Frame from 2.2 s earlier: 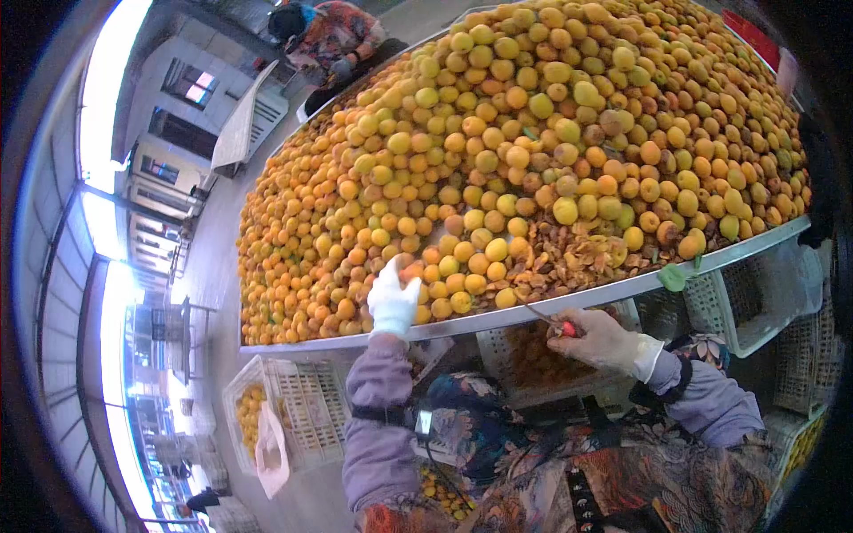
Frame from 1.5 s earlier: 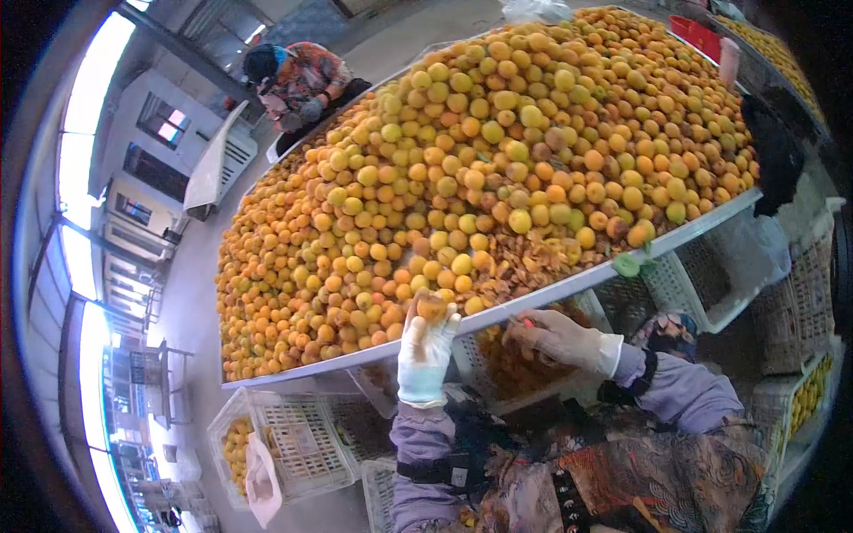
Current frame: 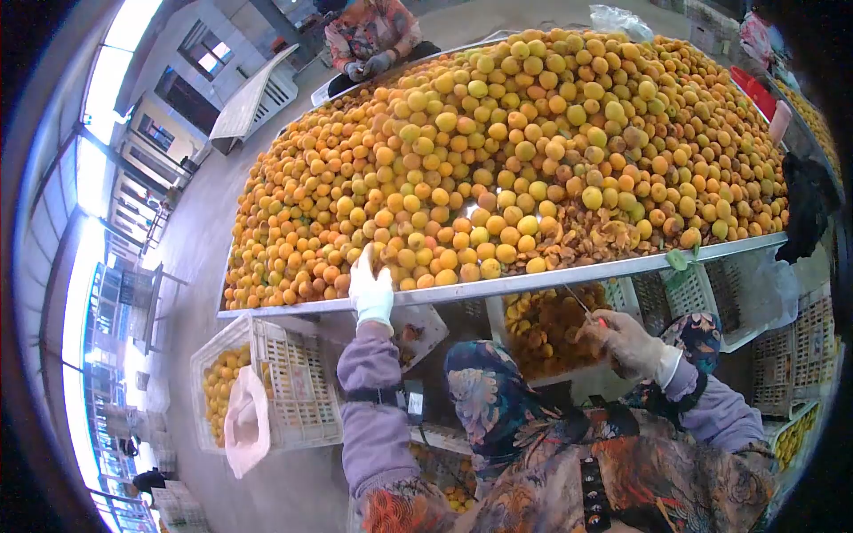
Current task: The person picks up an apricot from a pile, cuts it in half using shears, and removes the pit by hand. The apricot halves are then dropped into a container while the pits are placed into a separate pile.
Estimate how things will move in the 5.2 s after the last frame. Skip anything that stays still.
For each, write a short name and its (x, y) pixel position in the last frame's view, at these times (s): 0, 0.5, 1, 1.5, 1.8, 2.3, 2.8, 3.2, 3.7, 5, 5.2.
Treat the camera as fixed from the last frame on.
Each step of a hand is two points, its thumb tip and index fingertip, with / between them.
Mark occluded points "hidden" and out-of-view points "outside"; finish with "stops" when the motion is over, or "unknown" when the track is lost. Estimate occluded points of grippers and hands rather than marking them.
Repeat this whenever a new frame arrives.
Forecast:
red-handled knife: (593, 316) (592, 313) (596, 314) (581, 313) (589, 316) (586, 312) (586, 315) (589, 324) (581, 314) (624, 325) (620, 327)
orange apricot: hidden (377, 254) (374, 324) hidden hidden hidden hidden hidden hidden hidden hidden
left hand: (384, 271)/(367, 247) (385, 260)/(373, 245) (372, 322)/(371, 315) (383, 257)/(372, 247) (413, 223)/(394, 224) (391, 255)/(378, 249) (404, 267)/(387, 252) (437, 251)/(426, 235) (450, 248)/(433, 228) (592, 310)/(588, 286) (595, 313)/(588, 288)
right hand: (588, 328)/(584, 336) (587, 324)/(585, 335) (591, 326)/(590, 338) (575, 325)/(573, 331) (583, 328)/(581, 334) (579, 326)/(584, 331) (581, 328)/(586, 330) (584, 339)/(593, 342) (573, 324)/(581, 334) (627, 332)/(609, 363) (620, 334)/(604, 360)

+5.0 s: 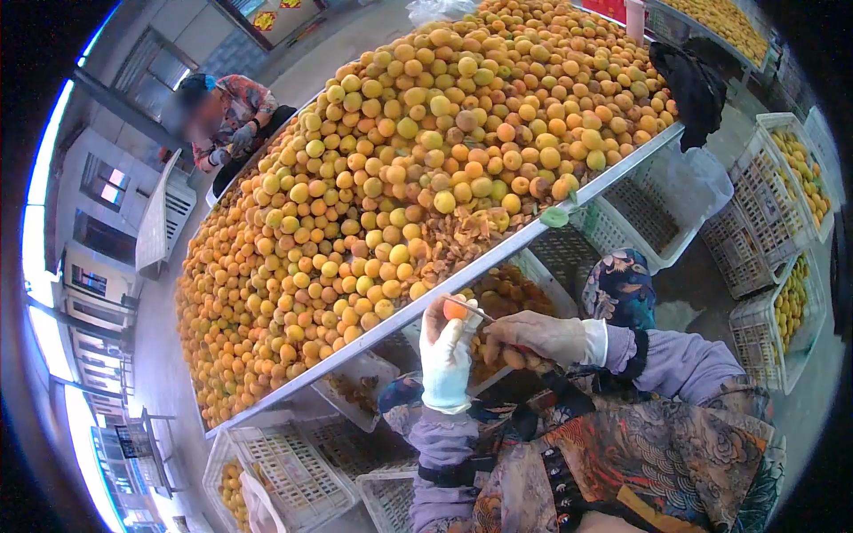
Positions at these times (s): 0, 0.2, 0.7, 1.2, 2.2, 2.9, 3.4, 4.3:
red-handled knife: (493, 321) (494, 322) (498, 323) (495, 321) (500, 274) (498, 218) (497, 217) (484, 251)
soft deep-orange apricot: (456, 308) (460, 308) (469, 302) (474, 301) (404, 279) (395, 258) (389, 244) hidden
left hand: (457, 321)/(451, 297) (463, 320)/(453, 298) (469, 313)/(463, 293) (455, 308)/(479, 296) (394, 266)/(406, 270) (397, 230)/(405, 235) (378, 239)/(396, 241) (345, 312)/(336, 304)
right hand: (496, 328)/(497, 361) (494, 331)/(496, 358) (495, 330)/(494, 356) (490, 330)/(489, 351) (496, 278)/(493, 305) (493, 222)/(492, 246) (490, 223)/(492, 247) (477, 265)/(483, 265)

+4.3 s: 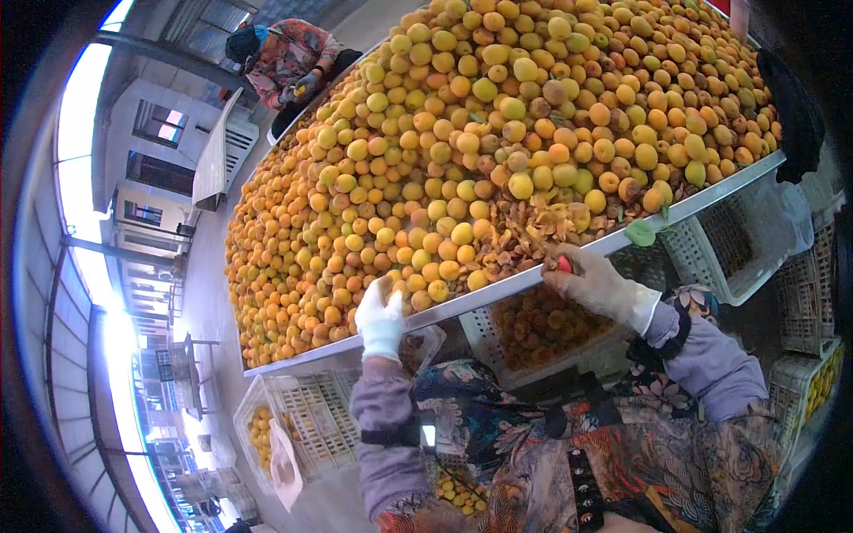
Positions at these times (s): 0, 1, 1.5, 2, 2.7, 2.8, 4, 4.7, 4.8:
red-handled knife: (556, 260) (531, 341) (543, 367) (547, 365) (541, 347) (537, 349) (535, 371) (548, 328) (546, 331)
yellow-orange apricot: (396, 288) (491, 324) (510, 343) (523, 342) (524, 329) (524, 330) (520, 337) (534, 362) (533, 365)
left hand: (394, 292)/(387, 281) (495, 341)/(483, 306) (514, 360)/(504, 325) (521, 352)/(518, 323) (519, 333)/(528, 317) (511, 334)/(534, 323) (510, 337)/(529, 332) (555, 380)/(522, 342) (557, 384)/(522, 345)
right hand: (545, 276)/(552, 275) (531, 350)/(527, 370) (546, 376)/(541, 398) (546, 376)/(534, 383) (544, 358)/(541, 389) (541, 360)/(542, 392) (539, 368)/(526, 402) (532, 343)/(528, 337) (530, 346)/(523, 344)

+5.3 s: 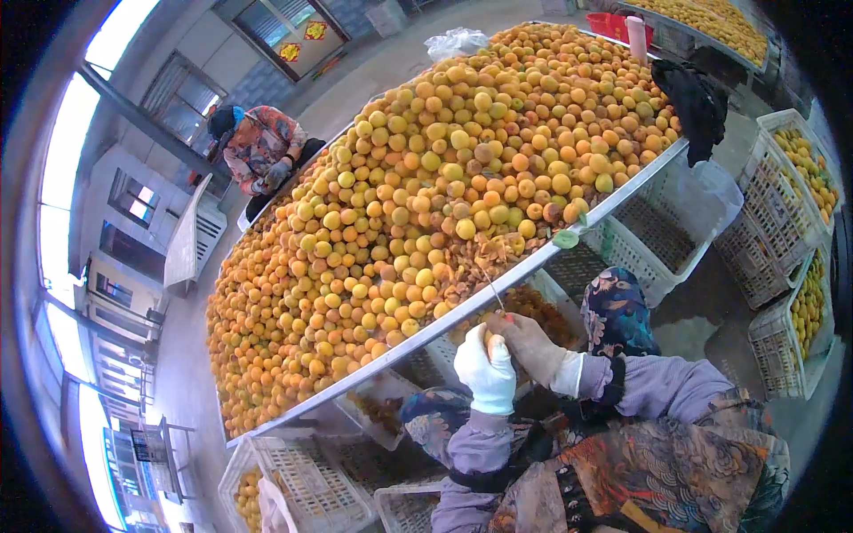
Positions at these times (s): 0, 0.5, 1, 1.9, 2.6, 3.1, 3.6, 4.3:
red-handled knife: (504, 310) (506, 318) (498, 339) (520, 315) (520, 315) (517, 315) (508, 323) (500, 316)
yellow-orange apricot: (490, 338) (487, 344) (485, 348) (498, 347) (513, 346) (512, 353) (507, 347) (493, 340)
left hand: (497, 334)/(485, 327) (485, 333)/(493, 338) (483, 339)/(487, 328) (512, 343)/(499, 331) (520, 347)/(508, 337) (515, 351)/(503, 343) (350, 413)/(353, 410) (429, 362)/(448, 349)
right hand: (490, 316)/(485, 329) (489, 329)/(503, 339) (491, 352)/(504, 343) (510, 321)/(510, 336) (510, 323)/(508, 334) (512, 324)/(507, 341) (498, 330)/(503, 338) (486, 328)/(495, 334)

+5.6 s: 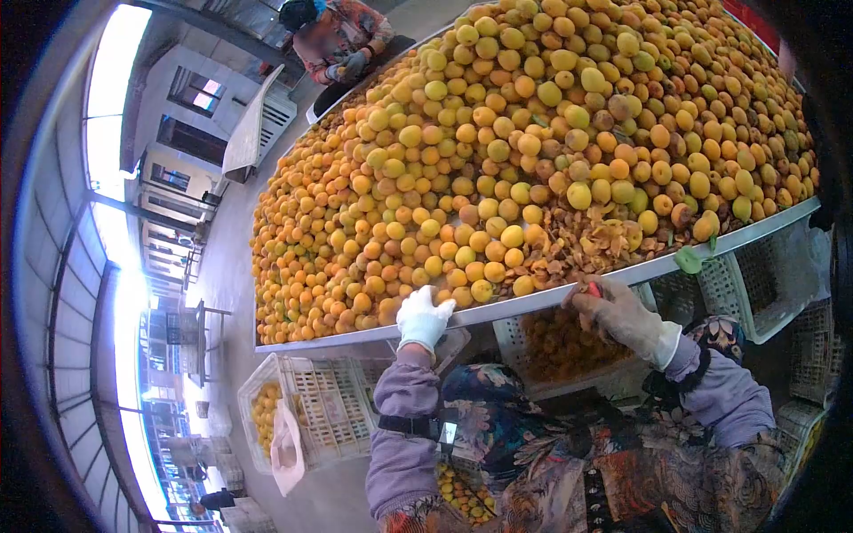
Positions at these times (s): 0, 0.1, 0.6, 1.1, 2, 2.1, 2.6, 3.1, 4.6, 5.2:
red-handled knife: (589, 285) (589, 286) (586, 302) (587, 386) (695, 361) (692, 361) (697, 311) (599, 394) (589, 403) (593, 404)
golden apricot: hidden hidden (438, 292) (541, 359) (605, 408) (609, 407) (604, 386) (556, 374) (549, 378) (547, 382)
left hand: (449, 301)/(430, 291) (450, 302)/(433, 291) (440, 304)/(433, 283) (534, 379)/(535, 329) (590, 423)/(610, 380) (595, 420)/(613, 381) (597, 402)/(604, 360) (544, 393)/(553, 347) (526, 395)/(552, 346) (538, 407)/(550, 350)
right hand: (573, 298)/(576, 304) (572, 299)/(575, 305) (582, 309)/(575, 311) (588, 397)/(574, 413) (663, 373)/(641, 384) (658, 374)/(641, 386) (697, 292)/(683, 322) (594, 407)/(593, 422) (583, 416)/(586, 435) (588, 418)/(587, 439)

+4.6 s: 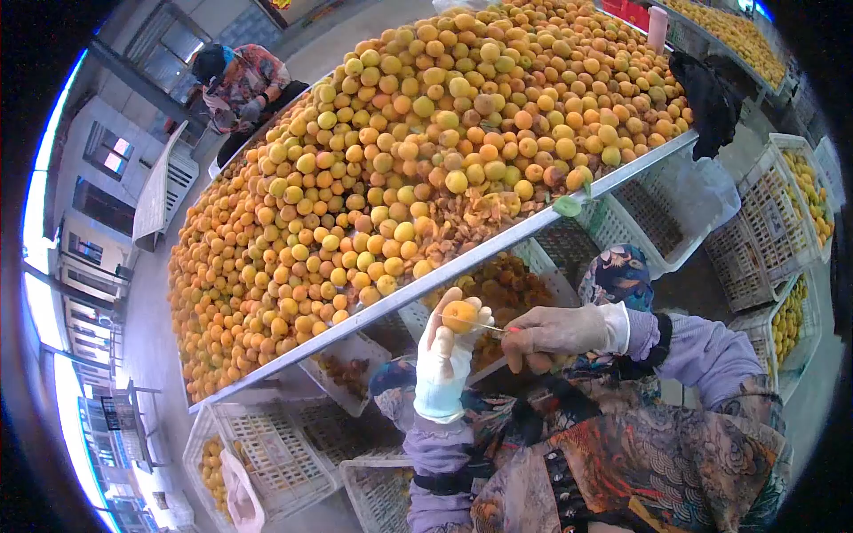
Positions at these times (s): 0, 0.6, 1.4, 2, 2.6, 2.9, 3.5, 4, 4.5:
red-handled knife: (507, 330) (511, 330) (499, 327) (497, 316) (493, 312) (498, 316) (493, 320) (501, 331) (491, 282)
golden apricot: (460, 317) (459, 320) (466, 315) (474, 306) (471, 298) (477, 300) (467, 299) (468, 308) (489, 320)
left hand: (441, 332)/(455, 294) (456, 339)/(454, 297) (462, 324)/(464, 293) (471, 315)/(474, 286) (463, 305)/(470, 288) (466, 306)/(483, 298) (450, 304)/(476, 297) (443, 309)/(474, 300) (504, 323)/(475, 300)
right hand: (504, 340)/(519, 367) (510, 341)/(521, 369) (497, 333)/(504, 367) (497, 323)/(511, 361) (492, 318)/(508, 357) (498, 319)/(507, 355) (493, 323)/(500, 356) (504, 339)/(512, 368) (482, 289)/(477, 298)

